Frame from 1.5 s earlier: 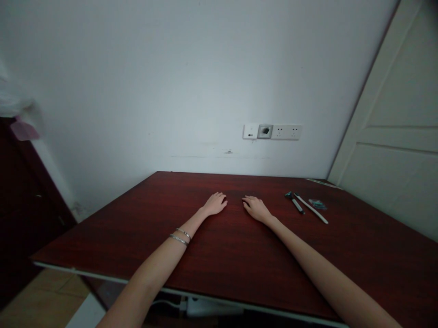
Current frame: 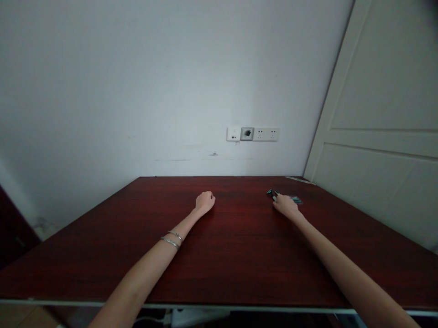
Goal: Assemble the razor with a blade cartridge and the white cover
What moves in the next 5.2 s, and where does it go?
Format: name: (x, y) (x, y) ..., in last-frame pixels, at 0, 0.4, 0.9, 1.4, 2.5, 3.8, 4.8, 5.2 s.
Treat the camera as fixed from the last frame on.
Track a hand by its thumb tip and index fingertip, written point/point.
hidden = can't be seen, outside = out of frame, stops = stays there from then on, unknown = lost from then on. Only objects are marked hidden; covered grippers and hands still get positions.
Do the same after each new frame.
gray and black razor handle: (275, 197) (242, 190) (228, 191) (205, 201) (208, 204) stops
white toothbrush: (290, 205) (290, 205) (290, 205) (282, 197) (269, 202) (224, 208) stops
blade cartridge in clear case: (296, 200) (296, 200) (296, 200) (296, 200) (296, 200) hidden (288, 196) (242, 195)
dark razor blade head: (270, 192) (238, 180) (224, 180) (206, 190) (210, 195) stops
left hand: (212, 197)/(213, 199) (230, 190)/(228, 195) (229, 190)/(227, 196) (207, 199)/(205, 202) (210, 202)/(207, 202) (199, 189)/(200, 195) (196, 191)/(198, 196) (195, 191)/(197, 197)
right hand: (275, 202)/(277, 203) (244, 196)/(244, 194) (230, 200)/(230, 195) (284, 197)/(284, 199) (268, 204)/(270, 206) (278, 191)/(280, 185) (282, 197)/(286, 189) (237, 200)/(241, 189)

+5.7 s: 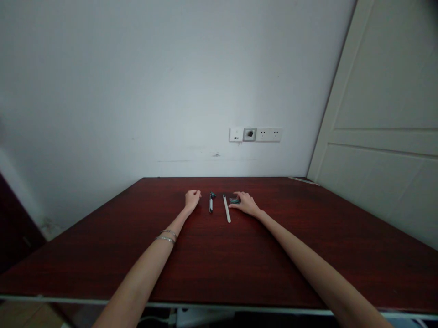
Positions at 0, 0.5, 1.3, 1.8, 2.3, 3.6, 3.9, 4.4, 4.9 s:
gray and black razor handle: (211, 205) (211, 205) (211, 203) (212, 193) (227, 190) hidden (228, 205) stops
dark razor blade head: (213, 195) (213, 195) (213, 195) (214, 183) (230, 179) hidden (222, 191) (221, 193) (210, 199)
left hand: (199, 192)/(201, 197) (199, 192)/(202, 198) (215, 204)/(209, 206) (214, 197)/(210, 201) (226, 194)/(223, 201) (216, 183)/(226, 186) (218, 184)/(228, 186) (219, 185)/(229, 187) (207, 188)/(215, 193)
right hand: (230, 206)/(234, 194) (231, 207)/(234, 196) (237, 197)/(236, 192) (237, 192)/(233, 190) (227, 188)/(223, 190) unknown

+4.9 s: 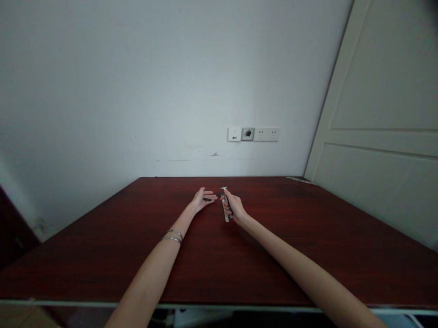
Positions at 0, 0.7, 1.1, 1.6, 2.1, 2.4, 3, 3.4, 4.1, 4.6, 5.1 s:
gray and black razor handle: (227, 202) (229, 197) (229, 187) (223, 189) (217, 188) (217, 189) (217, 190) (219, 192) stops
white toothbrush: (225, 211) (225, 211) (225, 211) (225, 211) (226, 210) (224, 202) (239, 186) (246, 184) (233, 186) (232, 186) (228, 185)
left hand: (205, 188)/(213, 192) (214, 189)/(216, 191) (225, 199)/(226, 192) (225, 194)/(226, 194) (220, 190)/(221, 192) (221, 191)/(221, 193) (222, 193)/(222, 194) (223, 197)/(222, 198) stops
right hand: (224, 189)/(222, 199) (227, 185)/(223, 191) (228, 181)/(227, 183) (222, 184)/(222, 185) (225, 203)/(226, 200) (222, 210)/(223, 204) (240, 189)/(237, 182) (251, 188)/(247, 181) (240, 193)/(235, 183) (239, 192)/(233, 183) (235, 191)/(229, 183)

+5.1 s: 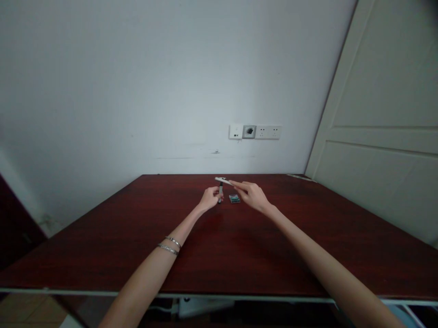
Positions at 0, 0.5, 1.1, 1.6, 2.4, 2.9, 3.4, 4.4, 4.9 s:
white toothbrush: (230, 182) (234, 180) (233, 184) (236, 183) (235, 181) (237, 180) (238, 176) (231, 182) (230, 186)
right hand: (237, 188)/(231, 180) (239, 186)/(234, 178) (241, 188)/(235, 179) (242, 187)/(236, 179) (241, 185)/(235, 180) (243, 186)/(236, 180) (244, 182)/(239, 175) (239, 191)/(232, 181) (238, 192)/(232, 182)

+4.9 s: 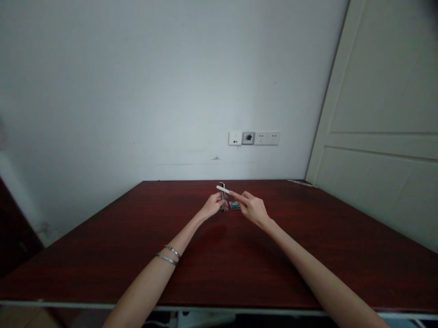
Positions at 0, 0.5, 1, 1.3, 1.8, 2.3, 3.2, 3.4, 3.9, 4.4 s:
white toothbrush: (230, 193) (232, 189) (235, 187) (238, 186) (235, 186) (234, 188) (236, 187) (231, 192) (232, 191) (238, 186)
left hand: (226, 202)/(227, 199) (225, 201)/(227, 199) (224, 200)/(224, 198) (224, 200)/(220, 199) (224, 198)/(220, 197) (222, 198)/(218, 197) (223, 199)/(221, 197) stops

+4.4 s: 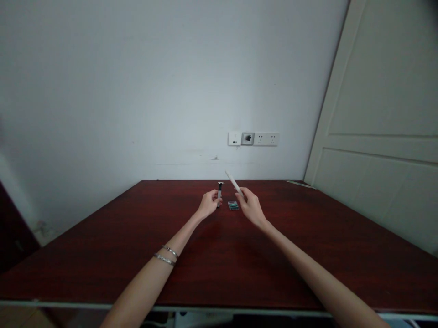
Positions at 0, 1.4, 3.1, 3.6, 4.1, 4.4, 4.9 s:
white toothbrush: (237, 187) (228, 195) (228, 197) (229, 192) (231, 188) (231, 185) (234, 187)
right hand: (237, 195)/(234, 190) (227, 201)/(225, 207) (229, 201)/(225, 207) unknown

